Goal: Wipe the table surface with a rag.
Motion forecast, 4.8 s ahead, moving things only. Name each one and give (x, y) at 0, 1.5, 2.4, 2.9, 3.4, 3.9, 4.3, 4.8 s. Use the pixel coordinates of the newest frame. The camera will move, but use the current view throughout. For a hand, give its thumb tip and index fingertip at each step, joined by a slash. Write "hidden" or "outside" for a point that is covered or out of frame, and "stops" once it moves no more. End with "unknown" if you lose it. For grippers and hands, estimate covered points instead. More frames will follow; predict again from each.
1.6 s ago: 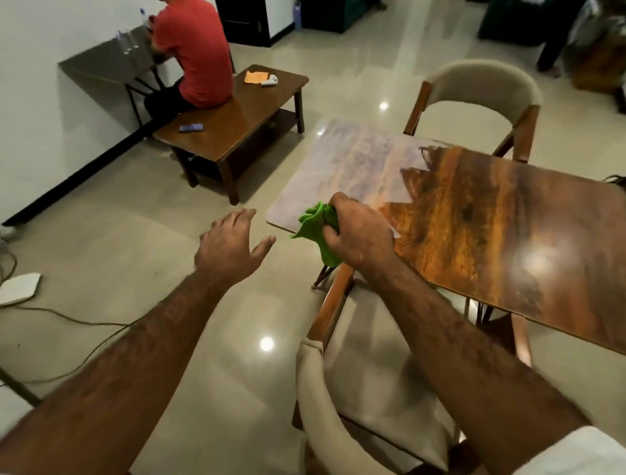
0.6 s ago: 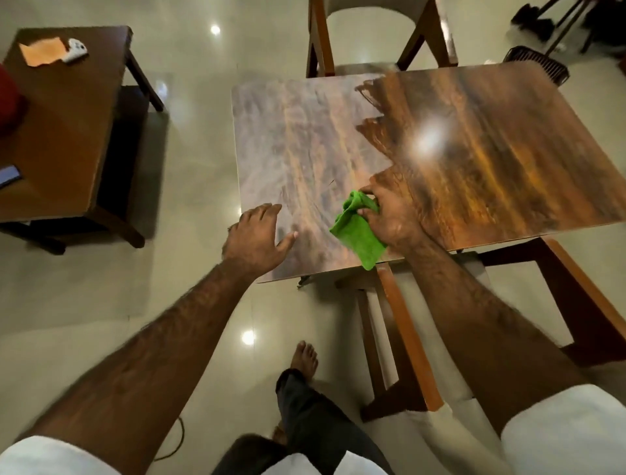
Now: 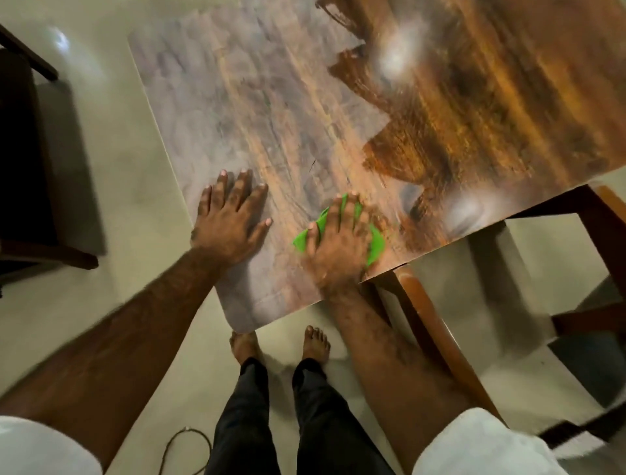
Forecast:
green rag: (339, 235) (268, 283) (291, 269) (237, 255) (222, 240) (257, 260) (243, 223) (205, 179)
left hand: (269, 217)/(259, 179) (267, 210)/(262, 176) (247, 196)/(255, 149) (236, 168)/(252, 144) (239, 171)/(255, 147) (232, 158)/(247, 135) (224, 130)/(240, 109) (212, 108)/(229, 91)
right hand: (312, 225)/(341, 196) (247, 267)/(288, 247) (279, 253)/(320, 243) (212, 251)/(248, 230) (197, 227)/(234, 206) (239, 244)/(279, 230) (224, 214)/(260, 195) (181, 165)/(218, 147)

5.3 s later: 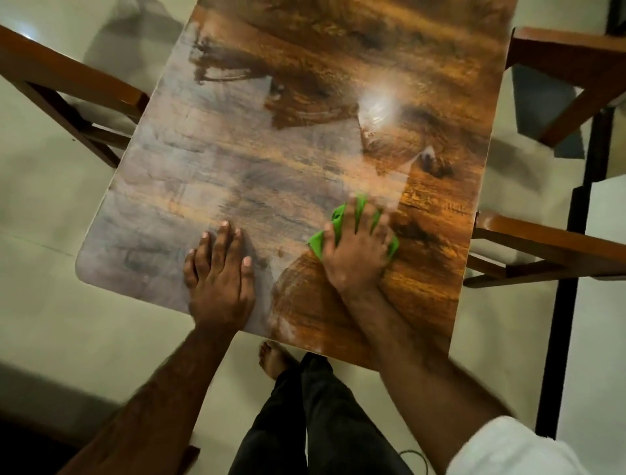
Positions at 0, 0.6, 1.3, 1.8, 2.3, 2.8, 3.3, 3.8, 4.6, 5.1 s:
green rag: (352, 233) (393, 177) (404, 168) (329, 215) (305, 205) (319, 123) (256, 300) (236, 299) (198, 289) (182, 209)
left hand: (243, 259)/(231, 228) (247, 259)/(235, 229) (300, 184)/(297, 148) (291, 176)/(293, 149) (276, 182)/(285, 149) (247, 184)/(255, 154) (245, 187)/(254, 150) (244, 183)/(254, 150) (238, 201)/(237, 162) (230, 214)/(209, 170)
right hand: (332, 225)/(360, 198) (374, 170)/(396, 145) (388, 159)/(410, 133) (302, 222)/(312, 182) (281, 207)/(293, 167) (299, 118)/(314, 92) (227, 313)/(237, 271) (206, 299)/(227, 261) (261, 266)/(292, 242) (301, 257)/(325, 233)

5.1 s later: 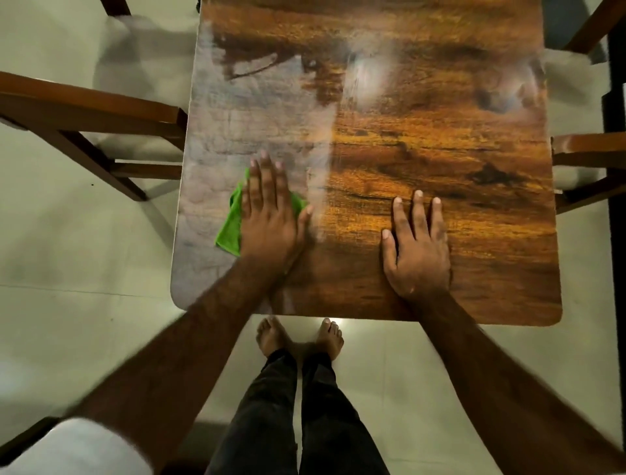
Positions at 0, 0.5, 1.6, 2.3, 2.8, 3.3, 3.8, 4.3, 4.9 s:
green rag: (258, 214) (284, 263) (198, 195) (207, 158) (264, 210) (306, 174) (312, 73) (288, 145) (257, 100)
left hand: (307, 205)/(273, 166) (327, 259)/(311, 220) (223, 176)/(194, 149) (241, 142)/(214, 113) (305, 222)/(302, 181) (348, 181)/(335, 140) (347, 68)/(333, 39) (326, 148)/(316, 110) (293, 100)/(280, 68)
right hand: (389, 231)/(405, 200) (388, 231)/(403, 198) (390, 232)/(404, 199) (388, 229)/(403, 199) (386, 229)/(400, 195) (387, 230)/(403, 197) (388, 233)/(404, 198) (385, 231)/(399, 200) (319, 126)/(334, 96)

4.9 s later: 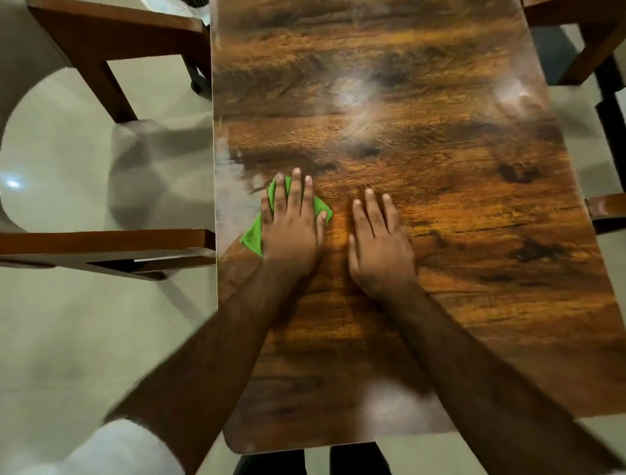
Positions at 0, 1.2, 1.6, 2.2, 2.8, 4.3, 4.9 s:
green rag: (284, 215) (231, 167) (227, 191) (232, 259) (277, 209) (368, 351) (491, 309)
left hand: (320, 211)/(301, 178) (253, 153)/(228, 131) (253, 189)/(226, 163) (264, 266)/(239, 235) (316, 208)/(296, 175) (285, 274)/(255, 234) (283, 274)/(255, 230)
right hand: (351, 234)/(360, 200) (339, 218)/(353, 186) (338, 218)/(353, 184) (339, 218)/(353, 185) (342, 217)/(353, 187) (327, 375)/(338, 334) (472, 317)/(484, 286)

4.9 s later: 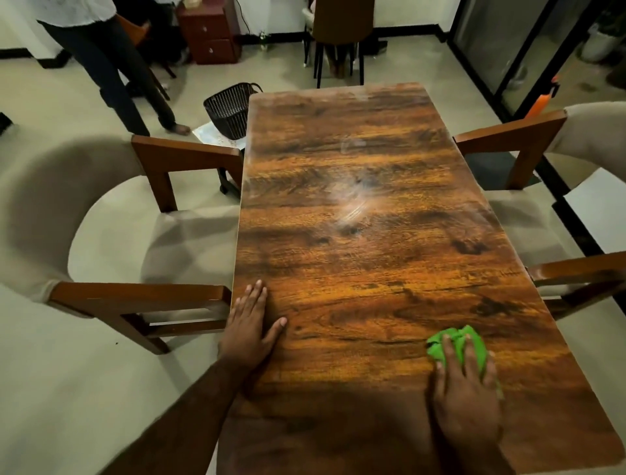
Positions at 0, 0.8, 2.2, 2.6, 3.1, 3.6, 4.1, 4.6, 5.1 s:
green rag: (460, 355) (92, 386) (49, 142) (59, 115) (96, 59) (166, 55) (259, 106) (259, 107) (264, 153)
left hand: (283, 319)/(263, 285) (119, 365)/(146, 344) (51, 127)/(55, 126) (59, 98)/(78, 99) (98, 52)/(111, 50) (170, 49)/(182, 42) (258, 93)/(271, 93) (283, 83)/(294, 99) (279, 90)/(296, 95)
right hand: (444, 361)/(452, 335) (36, 369)/(109, 330) (48, 131)/(78, 133) (61, 112)/(77, 104) (98, 58)/(112, 57) (166, 61)/(172, 56) (253, 118)/(262, 126) (261, 84)/(273, 95) (279, 138)/(275, 162)

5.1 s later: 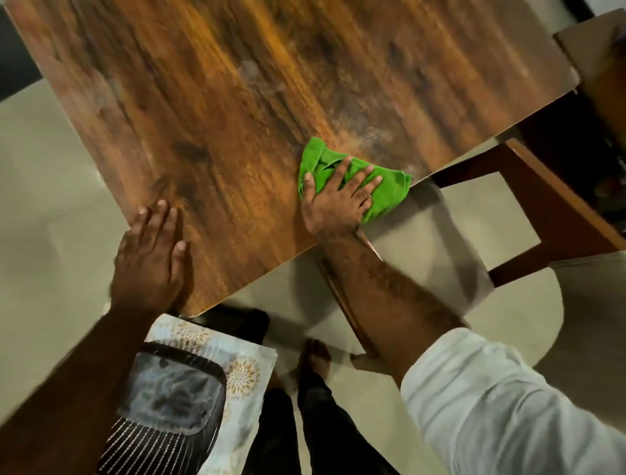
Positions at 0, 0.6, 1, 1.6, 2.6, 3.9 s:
green rag: (352, 182) (367, 172) (238, 249) (201, 354) outside (154, 415)
left hand: (176, 241)/(167, 207) (175, 242)/(166, 210) (168, 237)/(168, 210) (196, 410)/(198, 383) outside (91, 450)/outside
right hand: (311, 176)/(351, 167) (323, 172)/(354, 155) (177, 292)/(193, 244) (207, 317)/(198, 279) outside (251, 412)/(258, 406)

